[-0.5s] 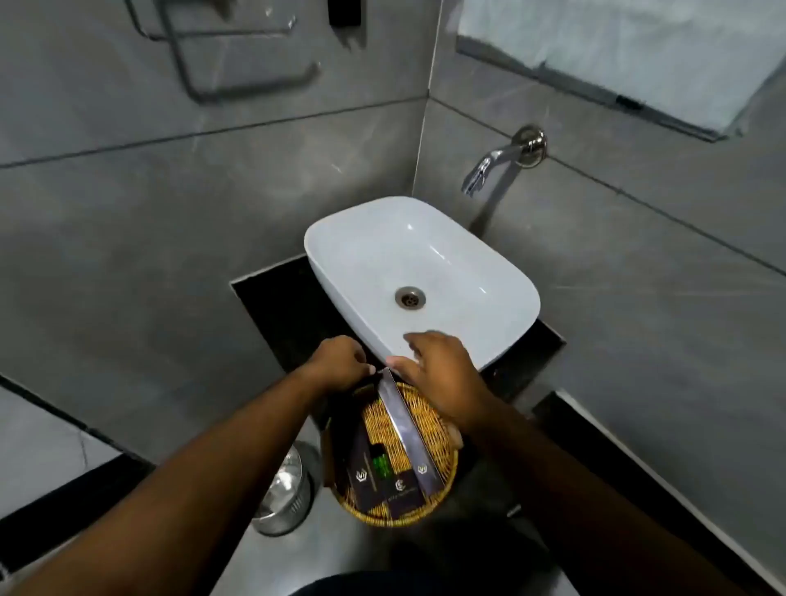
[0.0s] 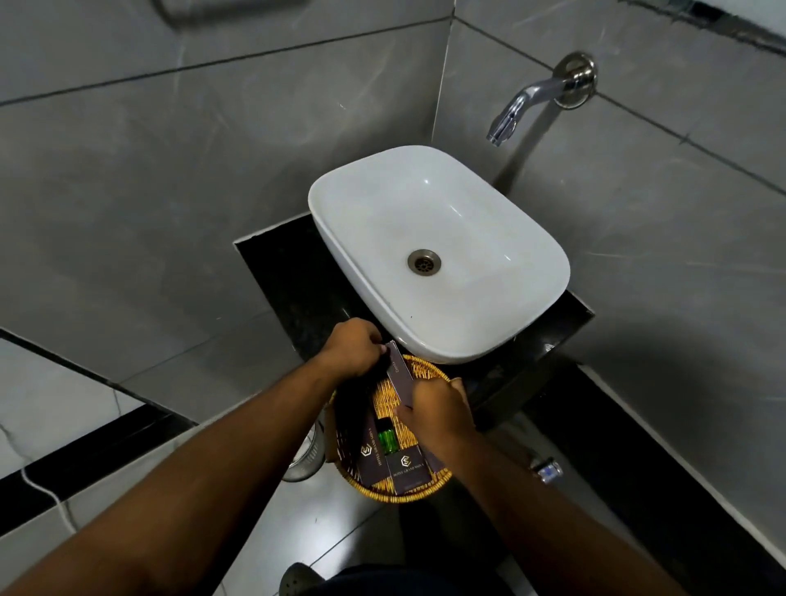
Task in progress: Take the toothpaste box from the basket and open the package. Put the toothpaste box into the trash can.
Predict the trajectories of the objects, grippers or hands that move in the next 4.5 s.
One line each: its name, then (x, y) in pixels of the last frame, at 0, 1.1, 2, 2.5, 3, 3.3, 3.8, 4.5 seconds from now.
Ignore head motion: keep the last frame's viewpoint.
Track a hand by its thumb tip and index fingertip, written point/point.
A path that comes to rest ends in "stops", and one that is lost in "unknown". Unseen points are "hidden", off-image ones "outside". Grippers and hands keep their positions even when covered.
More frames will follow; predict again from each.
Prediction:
long dark brown toothpaste box: (409, 396) (392, 371) (358, 333) (337, 272) (314, 249) (350, 241) (323, 236) (343, 266)
small red, white and blue toothpaste tube: hidden hidden hidden hidden hidden (398, 328) (395, 334) (384, 303)
left hand: (384, 345)/(381, 348) (389, 327)/(373, 337) (372, 327)/(382, 319) (297, 245)/(289, 223) (261, 170)/(245, 164) (362, 137)/(347, 134) (317, 158)/(279, 174) (304, 298)/(304, 283)
right hand: (394, 403)/(413, 403) (405, 303)/(414, 299) (434, 266)/(417, 258) (432, 266)/(414, 262) (407, 279)/(395, 274) (402, 289)/(375, 298) (401, 298)/(381, 323) (375, 270)/(387, 282)

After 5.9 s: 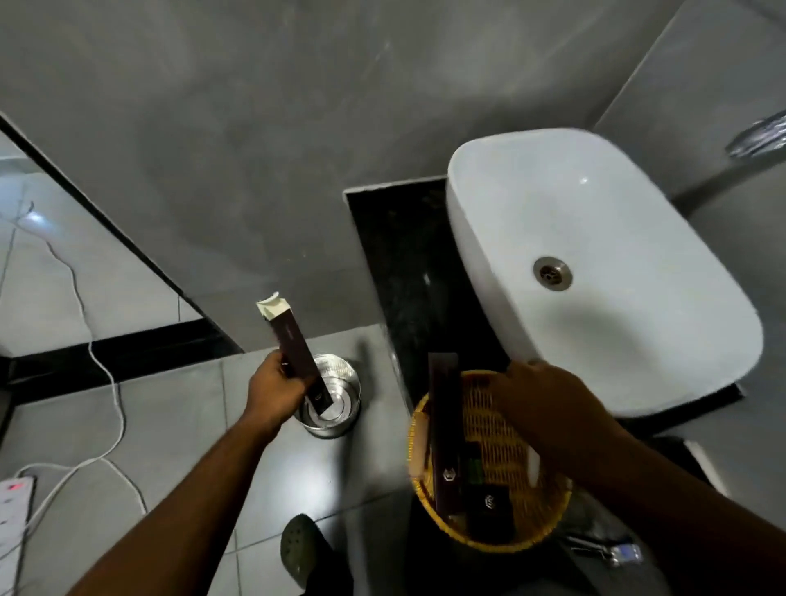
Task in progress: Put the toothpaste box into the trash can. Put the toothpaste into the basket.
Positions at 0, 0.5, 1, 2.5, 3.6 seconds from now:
long dark brown toothpaste box: (297, 354) (317, 368) hidden (431, 447) (431, 447)
small red, white and blue toothpaste tube: hidden hidden hidden (557, 396) (548, 473)
white toothbrush: (533, 462) (530, 458) (527, 454) (557, 485) (533, 492)
left hand: (317, 383)/(303, 361) (323, 385)/(318, 373) (361, 383)/(371, 379) (510, 437)/(514, 444) (547, 424)/(536, 437)

